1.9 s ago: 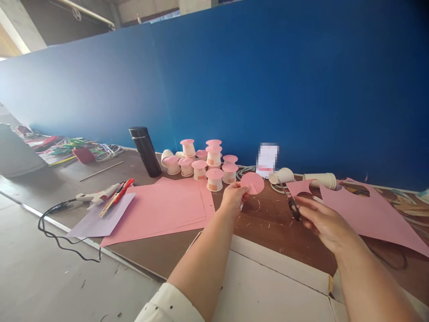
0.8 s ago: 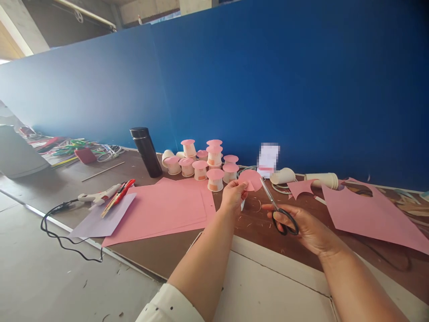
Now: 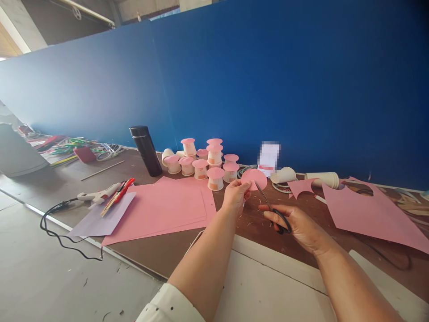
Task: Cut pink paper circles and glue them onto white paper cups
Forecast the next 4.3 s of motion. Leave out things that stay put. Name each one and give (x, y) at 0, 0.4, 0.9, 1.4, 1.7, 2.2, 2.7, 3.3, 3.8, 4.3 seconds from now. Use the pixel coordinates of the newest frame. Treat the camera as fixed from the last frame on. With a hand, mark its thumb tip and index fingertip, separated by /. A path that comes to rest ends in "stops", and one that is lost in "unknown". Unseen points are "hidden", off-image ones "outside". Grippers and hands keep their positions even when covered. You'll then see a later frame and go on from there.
pink paper circle: (254, 180) (254, 180) (256, 180) (256, 181) (256, 181) (255, 181) (256, 181) (253, 181) (245, 185) (245, 191)
black-handled scissors: (271, 209) (272, 209) (272, 209) (271, 208) (271, 209) (271, 209) (271, 209) (287, 215) (282, 217) hidden
white glue stick: (243, 203) (243, 203) (243, 203) (243, 203) (243, 203) (243, 203) (243, 203) (243, 203) (243, 203) (257, 205)
left hand: (252, 180)/(247, 182) (252, 180)/(247, 182) (254, 180)/(248, 184) (255, 180)/(248, 184) (254, 181)/(248, 184) (254, 181)/(248, 184) (252, 181)/(249, 183) (252, 181)/(246, 183) (242, 186)/(241, 185) (244, 192)/(241, 188)
right hand: (264, 210)/(258, 207) (263, 211)/(258, 207) (264, 210)/(259, 208) (264, 211)/(260, 207) (264, 211)/(259, 207) (264, 211)/(260, 207) (263, 210)/(260, 208) (279, 221)/(293, 216) (278, 225)/(289, 225) (260, 206)/(257, 207)

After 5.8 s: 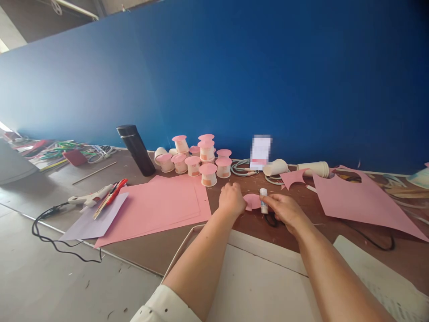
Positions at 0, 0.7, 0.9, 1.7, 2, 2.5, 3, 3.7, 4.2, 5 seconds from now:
white glue stick: (264, 200) (266, 197) (264, 197) (288, 183) (273, 187) (257, 196) (255, 198) (255, 199) (253, 202) (256, 199)
left hand: (245, 204)/(243, 193) (253, 214)/(251, 201) (250, 203)/(249, 203) (246, 201)/(247, 204) (246, 203)/(247, 204) (247, 203)/(248, 204) (251, 201)/(249, 205) (250, 200)/(249, 204) (246, 202)/(247, 204) (248, 204)/(248, 204)
right hand: (259, 195)/(262, 205) (262, 191)/(263, 198) (260, 192)/(260, 198) (283, 182)/(287, 182) (270, 186)/(274, 185) (255, 197)/(256, 196) (253, 198)/(254, 197) (254, 199)/(253, 199) (253, 203)/(252, 204) (254, 200)/(255, 199)

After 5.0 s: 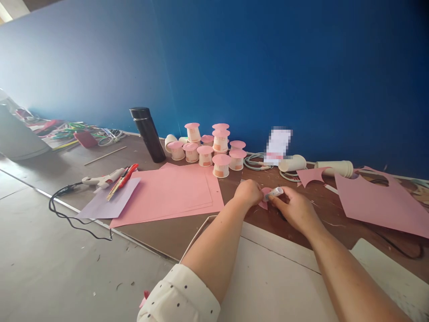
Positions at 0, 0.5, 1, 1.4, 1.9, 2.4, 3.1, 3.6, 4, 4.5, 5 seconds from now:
white glue stick: (273, 194) (271, 198) (286, 191) (272, 194) (277, 194) (271, 194) (272, 192) (271, 198) (270, 197) (273, 199) (275, 201)
right hand: (271, 195)/(271, 194) (272, 200)/(269, 195) (280, 191)/(283, 193) (271, 196)/(269, 193) (275, 194)/(279, 197) (271, 196)/(269, 194) (272, 194)/(273, 194) (273, 199)/(274, 201) (272, 199)/(273, 200) (274, 201)/(274, 201) (276, 202)/(278, 203)

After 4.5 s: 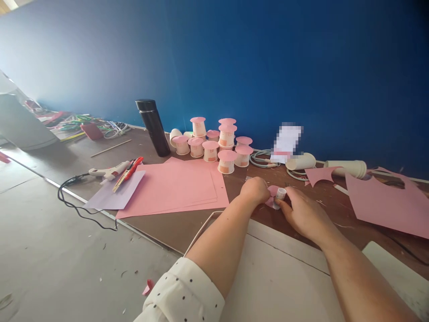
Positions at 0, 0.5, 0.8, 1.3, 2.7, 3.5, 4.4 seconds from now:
white glue stick: (280, 198) (282, 199) (291, 191) (280, 192) (279, 196) stops
right hand: (281, 199)/(281, 199) (283, 200)/(284, 202) (288, 191)/(291, 193) (279, 194)/(278, 193) (282, 198)/(280, 198) (281, 198)/(284, 200) (281, 198)/(284, 201)

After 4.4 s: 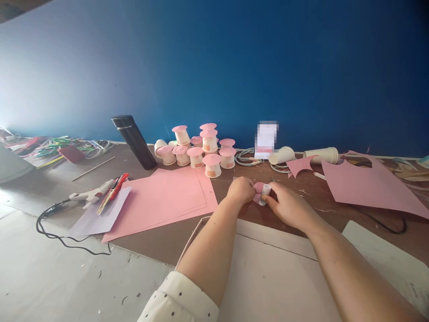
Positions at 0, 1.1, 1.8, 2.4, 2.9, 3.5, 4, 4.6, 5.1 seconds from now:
white glue stick: (264, 194) (267, 193) (271, 190) (282, 177) (281, 177) (280, 177) (292, 172) (285, 175) (266, 192)
left hand: (253, 192)/(254, 195) (254, 192)/(255, 195) (254, 192)/(255, 195) (266, 189)/(260, 181) (267, 185)/(264, 186) (265, 185)/(264, 188) (248, 182)/(247, 171) (263, 188)/(261, 192) (257, 188)/(258, 190)
right hand: (265, 194)/(269, 195) (266, 194)/(270, 196) (270, 191)/(274, 193) (280, 177)/(282, 181) (277, 178)/(280, 180) (276, 177)/(280, 180) (287, 170)/(291, 175) (282, 173)/(285, 179) (263, 191)/(268, 194)

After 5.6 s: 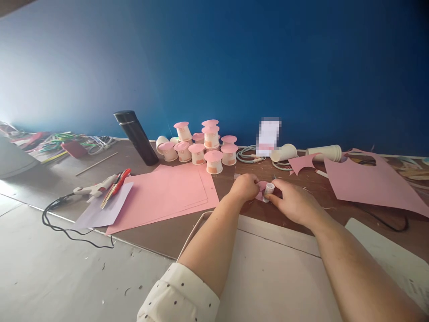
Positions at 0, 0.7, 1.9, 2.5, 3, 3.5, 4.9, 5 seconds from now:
pink paper circle: (261, 189) (260, 188) (261, 187) (262, 186) (271, 172) (263, 172) (266, 174) (262, 172)
white glue stick: (268, 191) (267, 190) hidden (285, 185) (277, 178) hidden hidden hidden
left hand: (259, 185)/(259, 188) (258, 186)/(259, 188) (260, 183)/(259, 186) (262, 182)/(259, 186) (265, 172)/(270, 175) (257, 169)/(258, 168) (261, 169)/(261, 172) (257, 168)/(257, 171)

